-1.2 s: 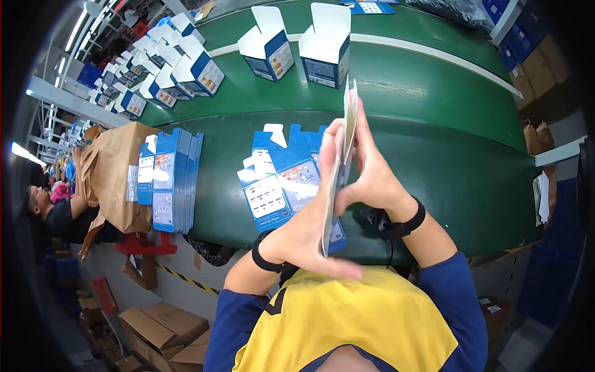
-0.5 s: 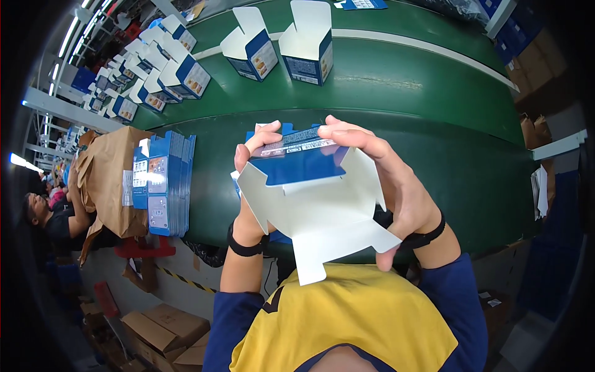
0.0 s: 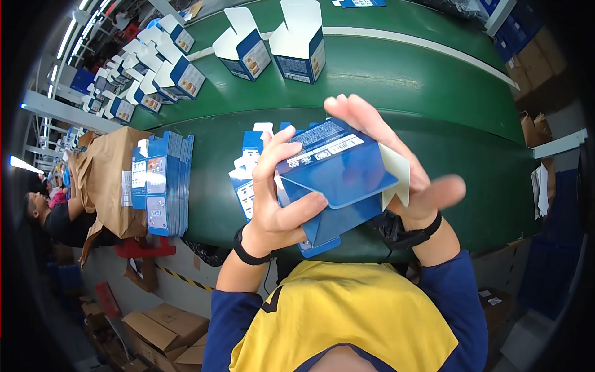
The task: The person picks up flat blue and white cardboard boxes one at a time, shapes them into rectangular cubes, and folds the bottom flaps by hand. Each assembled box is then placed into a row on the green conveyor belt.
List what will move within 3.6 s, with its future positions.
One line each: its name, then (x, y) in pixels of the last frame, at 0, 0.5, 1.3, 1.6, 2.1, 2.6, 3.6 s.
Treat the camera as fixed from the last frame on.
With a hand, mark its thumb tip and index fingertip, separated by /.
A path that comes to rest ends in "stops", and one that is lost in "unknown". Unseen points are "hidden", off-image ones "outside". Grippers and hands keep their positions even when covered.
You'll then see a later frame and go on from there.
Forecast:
blue and white cardboard box: (335, 181) (325, 187) (342, 192) (342, 190) (348, 187) (358, 158) (352, 97)
left hand: (326, 208)/(320, 186) (324, 213)/(310, 175) (335, 204)/(336, 147) (335, 226)/(329, 178) (344, 216)/(334, 170) (364, 228)/(311, 153) (306, 152)/(330, 131)
right hand: (353, 185)/(353, 90) (336, 195)/(328, 136) (365, 150)/(349, 107) (374, 141)/(358, 106) (387, 134)/(363, 107) (404, 162)/(372, 136) (370, 110)/(357, 86)

